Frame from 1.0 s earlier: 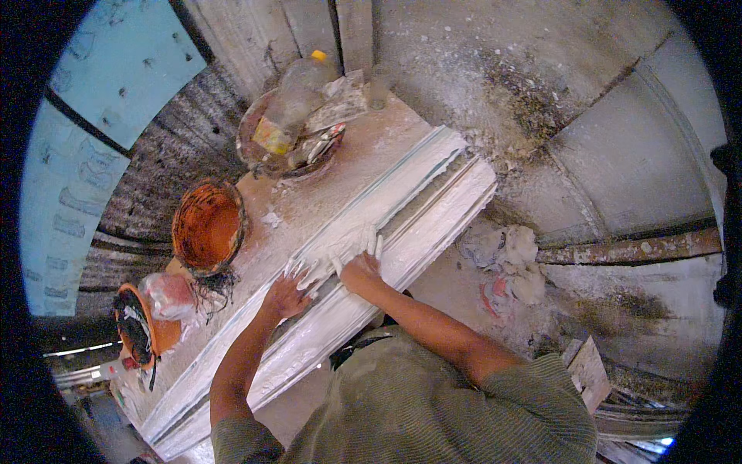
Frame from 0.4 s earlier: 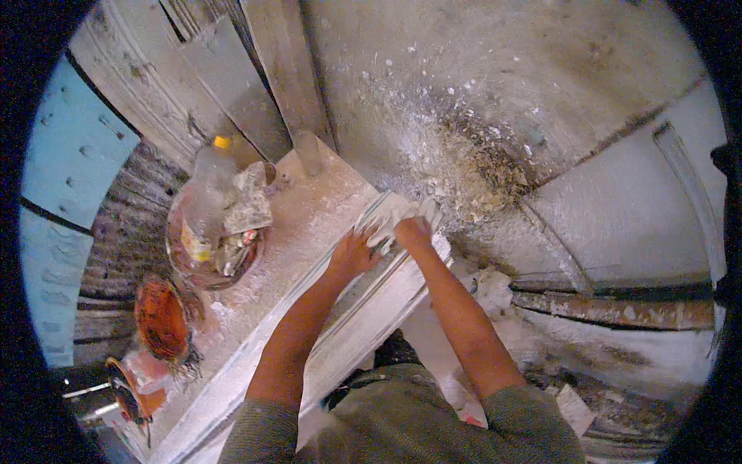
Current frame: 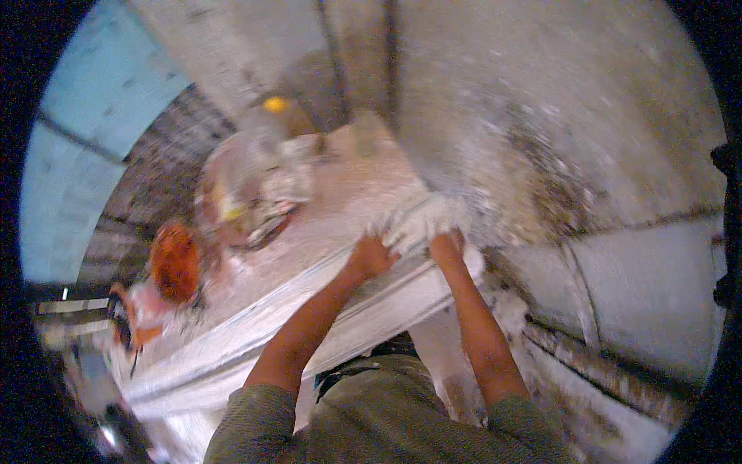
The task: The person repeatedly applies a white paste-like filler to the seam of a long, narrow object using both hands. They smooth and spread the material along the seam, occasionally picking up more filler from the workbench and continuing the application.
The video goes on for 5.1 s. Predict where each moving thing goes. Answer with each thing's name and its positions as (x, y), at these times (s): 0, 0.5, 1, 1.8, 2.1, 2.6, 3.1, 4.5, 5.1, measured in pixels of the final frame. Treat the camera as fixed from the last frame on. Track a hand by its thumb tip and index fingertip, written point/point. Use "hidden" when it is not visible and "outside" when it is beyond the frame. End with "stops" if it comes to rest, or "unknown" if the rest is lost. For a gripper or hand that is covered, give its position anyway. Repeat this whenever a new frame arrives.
left hand: (400, 255)/(402, 233) (273, 369)/(257, 359) (264, 447)/(256, 446) (247, 463)/(249, 460) (220, 461)/(227, 459) (202, 448)/(205, 446) (202, 457)/(208, 456) (166, 422)/(169, 420) (180, 435)/(179, 431)
right hand: (434, 247)/(439, 247) (306, 333)/(285, 308) (221, 347)/(203, 333) (176, 347)/(177, 344) (164, 358)/(166, 356) (148, 368)/(148, 366) (131, 379)/(131, 376) (173, 355)/(169, 347) (160, 375)/(161, 373)

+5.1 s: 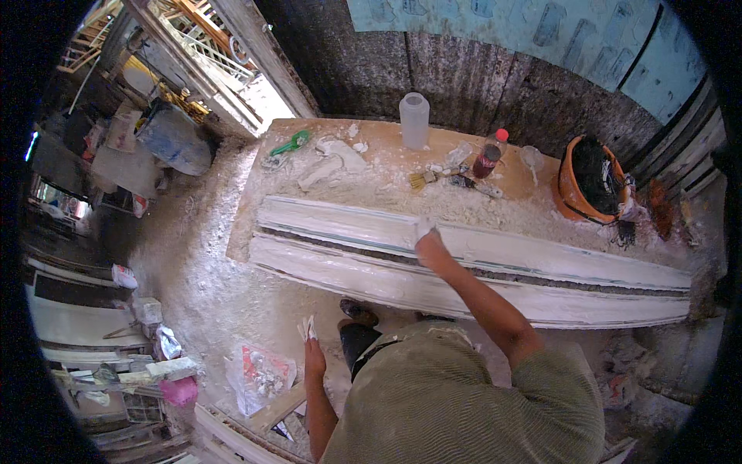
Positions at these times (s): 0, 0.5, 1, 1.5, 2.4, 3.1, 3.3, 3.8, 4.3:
left hand: (314, 346)/(310, 337) (312, 343)/(310, 340) (326, 337)/(323, 331) (352, 357)/(345, 348) (447, 396)/(437, 392) (480, 381)/(472, 368) (473, 393)/(465, 385) (460, 398)/(452, 395) (464, 395)/(456, 388)
right hand: (416, 250)/(417, 249) (408, 248)/(412, 250) (534, 254)/(534, 257) (590, 260)/(589, 263) (539, 250)/(532, 240) (529, 249)/(531, 236) (544, 267)/(542, 254) (545, 252)/(547, 240) (531, 243)/(533, 237)

